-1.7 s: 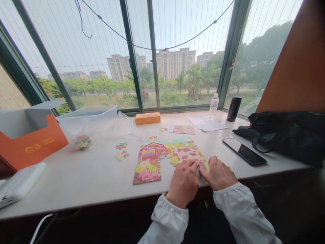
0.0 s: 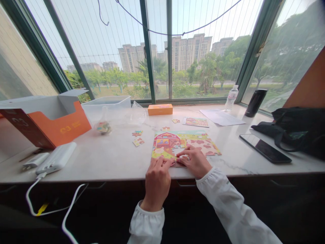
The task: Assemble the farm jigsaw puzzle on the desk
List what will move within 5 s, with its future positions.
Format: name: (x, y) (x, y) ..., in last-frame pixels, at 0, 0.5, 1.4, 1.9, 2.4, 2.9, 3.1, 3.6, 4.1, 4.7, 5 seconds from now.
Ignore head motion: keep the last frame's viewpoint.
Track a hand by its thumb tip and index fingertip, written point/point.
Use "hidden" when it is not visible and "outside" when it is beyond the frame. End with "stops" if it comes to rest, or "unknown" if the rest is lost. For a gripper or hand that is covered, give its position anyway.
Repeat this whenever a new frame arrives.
brown and green puzzle piece with white fence: (166, 128) (166, 128) (166, 128) (166, 128) (166, 128) (166, 128) (166, 128) (166, 128) (167, 127) (195, 142) (201, 157)
left hand: (167, 166)/(175, 160) (168, 166)/(177, 160) (167, 166)/(175, 160) (167, 167)/(177, 163) (127, 154)/(138, 147) (138, 139)/(141, 136) (153, 133)/(153, 130) (162, 131)/(162, 124) (163, 125)/(167, 120) (173, 131)/(176, 127) (169, 128)/(172, 127)
right hand: (178, 158)/(177, 157) (179, 159)/(177, 156) (191, 152)/(191, 151) (194, 149)/(195, 149) (211, 131)/(207, 136) (179, 131)/(181, 134) (173, 132)/(173, 132) (172, 131)/(170, 129) (171, 125)/(170, 125) (200, 139)/(199, 138) (206, 153)/(204, 151)

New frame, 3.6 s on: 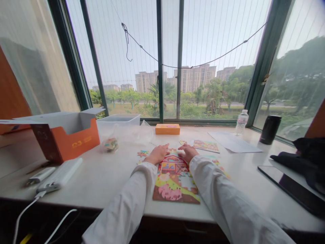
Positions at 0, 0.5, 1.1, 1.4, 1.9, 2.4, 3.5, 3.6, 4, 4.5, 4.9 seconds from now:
brown and green puzzle piece with white fence: (172, 150) (175, 150) (207, 174) (218, 197) (238, 206) outside outside stops
left hand: (169, 154)/(170, 146) (171, 147)/(175, 142) (181, 156)/(185, 152) (178, 152)/(180, 152) (214, 219)/(215, 219) outside/(219, 229) outside outside outside outside outside
right hand: (179, 155)/(178, 152) (179, 148)/(179, 148) (212, 169)/(211, 167) (220, 188)/(218, 185) (240, 198)/(235, 191) (240, 234)/(229, 223) outside outside outside outside outside

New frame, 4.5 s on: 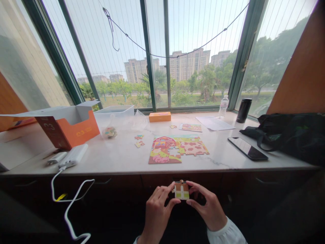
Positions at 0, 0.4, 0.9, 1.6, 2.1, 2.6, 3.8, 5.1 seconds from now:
brown and green puzzle piece with white fence: (181, 190) (181, 190) (181, 189) (181, 189) (181, 189) (180, 189) (181, 189) (188, 178)
left hand: (180, 200)/(176, 183) (178, 199)/(175, 183) (178, 199)/(175, 183) (178, 199)/(174, 182) (178, 199)/(174, 181) (177, 199)/(174, 183) (178, 198)/(174, 182) (184, 186)/(183, 174)
right hand: (187, 200)/(187, 182) (188, 199)/(187, 182) (188, 198)/(186, 182) (188, 199)/(186, 182) (188, 198)/(186, 182) (187, 198)/(186, 182) (187, 198)/(186, 182) (193, 184)/(192, 171)

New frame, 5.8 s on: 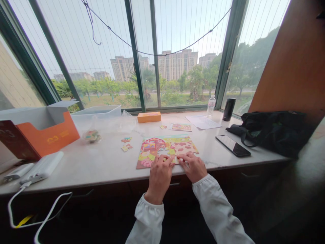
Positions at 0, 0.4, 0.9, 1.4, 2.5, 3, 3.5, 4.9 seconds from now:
brown and green puzzle piece with white fence: (175, 161) (176, 161) (176, 161) (178, 169) (198, 159) (198, 158) (199, 157) (197, 159)
left hand: (173, 163)/(175, 158) (172, 163)/(174, 159) (172, 163)/(175, 161) (180, 170)/(177, 161) (199, 161)/(200, 158) (198, 159)/(197, 157) (197, 159)/(197, 156) (111, 151)/(114, 153)
right hand: (180, 160)/(177, 156) (180, 160)/(177, 156) (181, 160)/(179, 155) (183, 167)/(181, 162) (202, 158)/(200, 155) (201, 157)/(199, 155) (201, 157)/(200, 157) (223, 147)/(217, 148)

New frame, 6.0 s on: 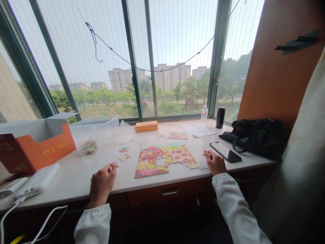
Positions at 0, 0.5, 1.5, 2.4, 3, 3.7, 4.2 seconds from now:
green and reddish-brown puzzle piece: (124, 157) (124, 157) hidden (126, 168) (128, 162) (184, 167) (185, 167)
right hand: (205, 152)/(205, 156) (206, 154)/(206, 157) (205, 154)/(205, 157) (133, 172)/(133, 166) (138, 166)/(138, 159) (189, 161)/(188, 161) (188, 162)/(186, 162)

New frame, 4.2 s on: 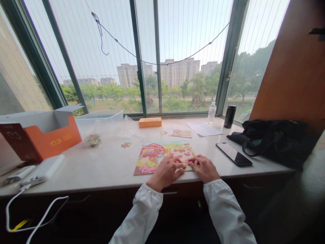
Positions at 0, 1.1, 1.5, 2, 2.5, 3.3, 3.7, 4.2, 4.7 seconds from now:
left hand: (185, 171)/(187, 169) (185, 170)/(188, 169) (186, 170)/(187, 169) (180, 165)/(185, 160) (179, 167)/(186, 163) (175, 170)/(184, 165) (158, 161)/(164, 160) (150, 134)/(152, 134) (152, 139)/(151, 135)
right hand: (190, 162)/(188, 161) (187, 162)/(189, 162) (187, 162)/(189, 161) (189, 160)/(189, 158) (189, 161)/(190, 157) (193, 157)/(193, 156) (192, 156)/(193, 156) (189, 156)/(190, 157) (172, 138)/(173, 138)

